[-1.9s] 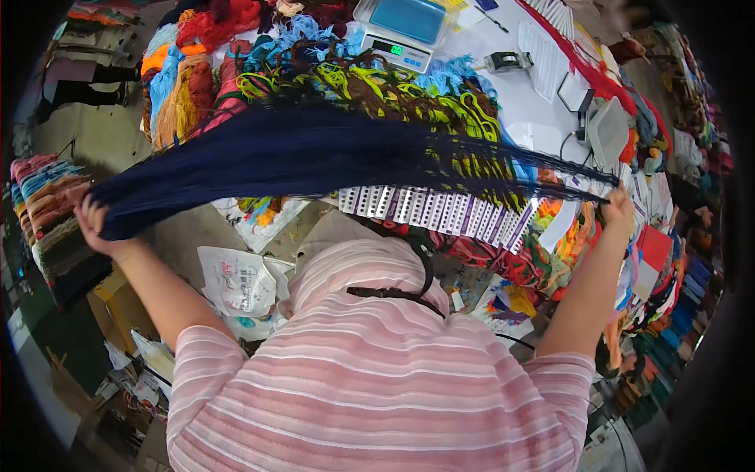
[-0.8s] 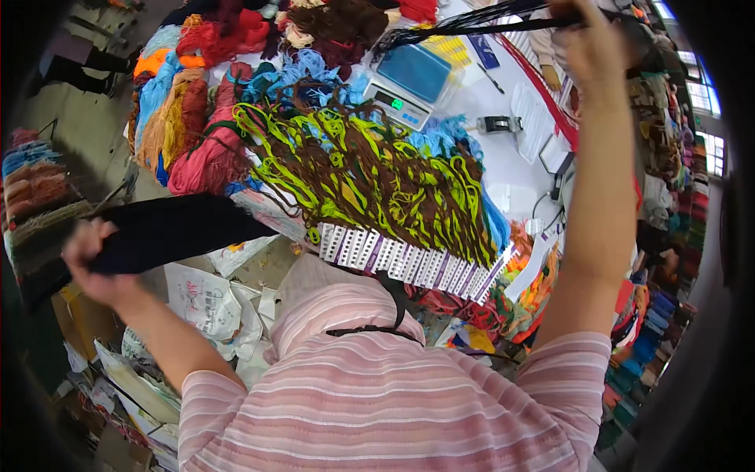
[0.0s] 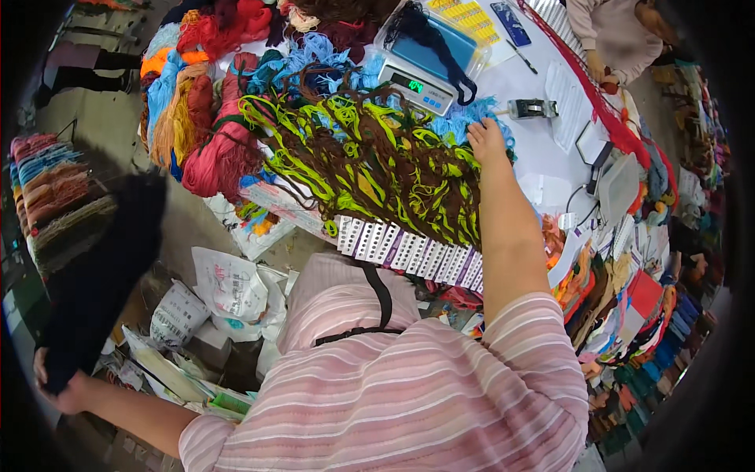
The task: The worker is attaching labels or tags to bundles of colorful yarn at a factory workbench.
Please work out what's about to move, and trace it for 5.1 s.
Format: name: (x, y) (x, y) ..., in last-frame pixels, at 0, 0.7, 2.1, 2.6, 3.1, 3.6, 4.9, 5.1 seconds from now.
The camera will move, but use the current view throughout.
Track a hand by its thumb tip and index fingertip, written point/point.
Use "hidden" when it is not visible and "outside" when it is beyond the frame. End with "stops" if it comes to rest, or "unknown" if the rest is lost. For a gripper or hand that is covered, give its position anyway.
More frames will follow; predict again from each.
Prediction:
large navy yarn hank: (104, 283) (258, 249) (407, 390) (401, 396) (403, 388) (405, 391) (403, 360) (400, 382)
thin navy yarn bunch: (434, 45) (447, 55) (460, 323) (456, 319) (470, 321) (471, 322) (472, 301) (478, 346)
right hand: (485, 118)/(484, 121) (483, 102)/(479, 103) (461, 382)/(455, 378) (461, 384)/(449, 382) (472, 388)/(454, 384) (462, 388)/(455, 379) (477, 368)/(472, 358) (475, 403)/(471, 379)

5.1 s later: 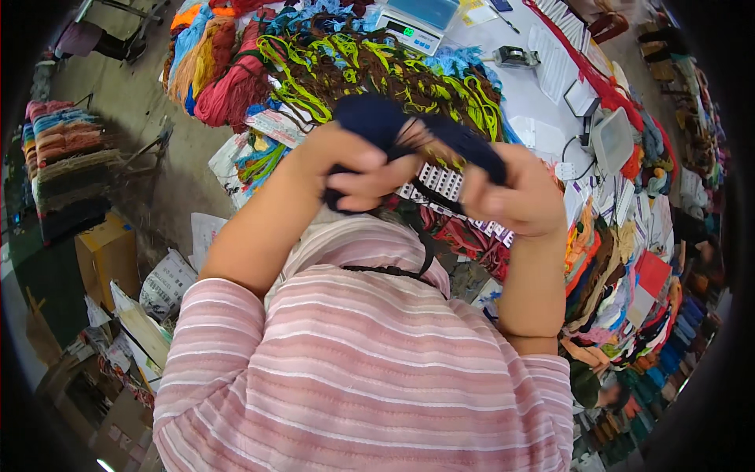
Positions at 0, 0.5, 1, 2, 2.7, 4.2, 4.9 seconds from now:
large navy yarn hank: (369, 120) (207, 180) (227, 159) (282, 147) (313, 150) (315, 150) (295, 141)
thin navy yarn bunch: (466, 144) (579, 240) (486, 158) (445, 125) (425, 143) (416, 144) (401, 134)
left hand: (373, 156)/(446, 163) (109, 200)/(103, 193) (252, 139)/(260, 134) (276, 118)/(281, 115) (344, 152)/(342, 155) (347, 154)/(343, 159) (308, 132)/(315, 132)
right hand: (479, 208)/(466, 185) (651, 281)/(649, 272) (426, 151)/(428, 144) (386, 62)/(389, 67) (354, 143)/(354, 149) (350, 152)/(348, 150) (356, 147)/(357, 140)

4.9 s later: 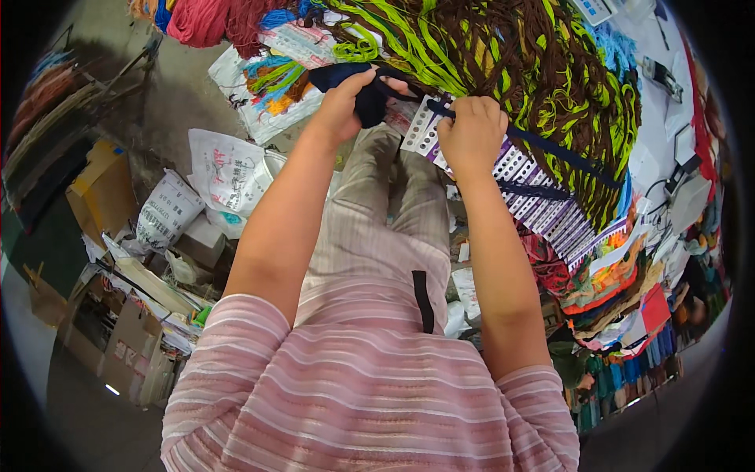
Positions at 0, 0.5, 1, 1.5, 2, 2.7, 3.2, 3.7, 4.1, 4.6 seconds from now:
large navy yarn hank: (354, 88) (386, 91) (295, 95) (229, 84) (223, 120) (293, 187) (350, 160) (230, 101) (363, 80) (377, 89)
thin navy yarn bunch: (549, 150) (536, 148) (372, 91) (331, 73) (341, 27) stops
thin navy yarn bunch: hidden hidden hidden hidden hidden hidden (491, 114) (599, 264) (564, 179) (538, 162)
left hand: (380, 75)/(392, 77) (435, 115)/(428, 102) (283, 81)/(276, 90) (167, 65)/(168, 76) (136, 98)/outside (142, 164)/(363, 91) (196, 80)/(415, 30) (129, 102)/(140, 108) (432, 102)/(431, 101) (441, 110)/(436, 115)
right hand: (454, 117)/(459, 106) (451, 115)/(448, 92) (454, 103)/(457, 103) (432, 103)/(442, 86) (430, 94)/(432, 73) (405, 130)/(413, 135) (502, 130)/(481, 129) (643, 327)/(644, 314) (490, 124)/(485, 117) (453, 121)/(453, 115)

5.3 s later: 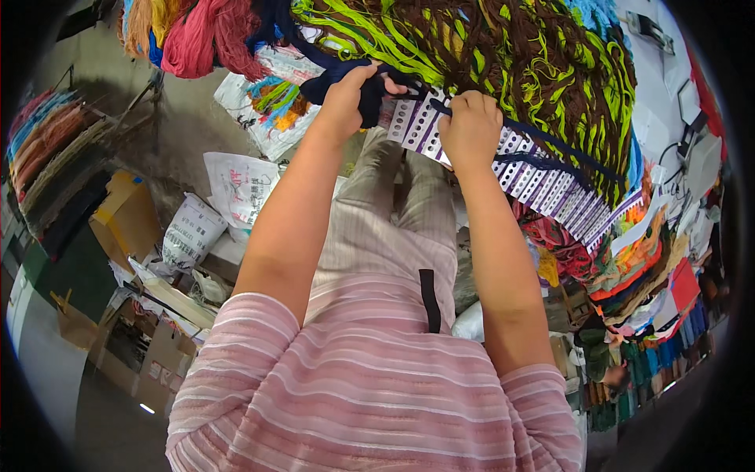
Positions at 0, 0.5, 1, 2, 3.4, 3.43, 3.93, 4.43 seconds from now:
large navy yarn hank: (348, 88) (381, 92) (295, 104) (232, 133) (173, 113) (183, 111) (369, 91) (352, 91)
thin navy yarn bunch: (543, 144) (525, 142) (371, 92) (385, 60) stops
thin navy yarn bunch: hidden hidden hidden hidden (644, 245) (648, 251) (599, 345) (564, 228)
left hand: (375, 70)/(388, 71) (436, 110)/(428, 99) (283, 82)/(282, 87) (110, 122)/outside (104, 115)/(109, 128) (115, 108)/(119, 116) (413, 116)/(406, 94) (347, 47)/(346, 58)
right hand: (453, 112)/(459, 103) (444, 114)/(443, 94) (458, 105)/(461, 101) (368, 97)/(365, 49) (672, 364)/(672, 358) (669, 358)/(670, 350) (610, 433)/(615, 427) (557, 151)/(550, 148)

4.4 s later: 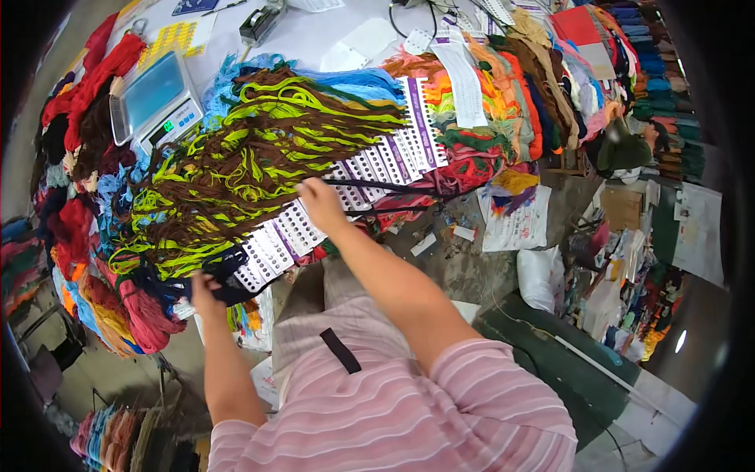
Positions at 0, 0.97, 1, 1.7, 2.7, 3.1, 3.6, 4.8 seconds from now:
large navy yarn hank: (222, 289) (229, 274) (229, 273) (205, 296) (194, 304) (167, 308) (234, 277) (236, 280)
thin navy yarn bunch: (383, 195) (348, 214) (347, 214) (324, 212) (330, 212) (332, 212) (324, 217) (324, 239)
left hand: (195, 275)/(202, 279) (253, 254)/(254, 250) (256, 255)/(256, 251) (215, 272)/(216, 268) (161, 281)/(162, 284) (160, 293)/(163, 289) (254, 250)/(262, 258) (223, 266)/(225, 257)
right hand: (301, 186)/(303, 188) (259, 234)/(262, 235) (259, 234)/(262, 235) (262, 230)/(265, 231) (263, 228)/(266, 231) (261, 233)/(265, 234) (254, 242)/(260, 242) (256, 249)/(254, 231)

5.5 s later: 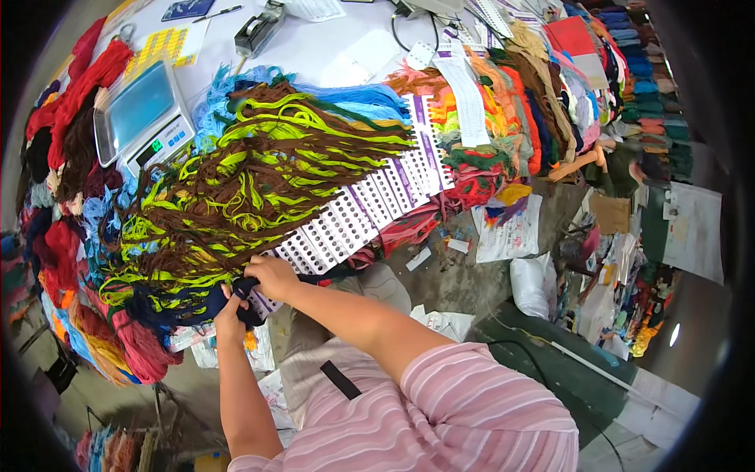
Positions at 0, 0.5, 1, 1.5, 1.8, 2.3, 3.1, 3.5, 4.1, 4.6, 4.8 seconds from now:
large navy yarn hank: (242, 307) (210, 341) (157, 353) (190, 381) (196, 383) (184, 385) (163, 401) (161, 384) (243, 294) (243, 300) (236, 307)
thin navy yarn bunch: (307, 278) (223, 299) (196, 310) (179, 303) stops
thin navy yarn bunch: hidden hidden hidden hidden hidden (188, 348) (466, 131) (348, 187) (353, 188) (353, 184) (343, 184)
left hand: (239, 291)/(229, 296) (180, 336)/(185, 341) (122, 351)/(126, 356) (155, 388)/(157, 331) (159, 394)/(161, 332) (159, 391)/(167, 368) (146, 449)/(150, 448) (167, 351)/(168, 351) (270, 266)/(276, 276) (256, 272)/(260, 277) (234, 283)/(240, 292)
right hand: (259, 288)/(251, 276) (252, 264)/(257, 259) (258, 270)/(255, 260) (221, 319)/(209, 309) (214, 355)/(201, 336) (207, 341)/(213, 339) (534, 124)/(522, 122) (298, 237)/(293, 236) (273, 258)/(276, 258) (266, 272)/(263, 268) (268, 275)/(263, 261)

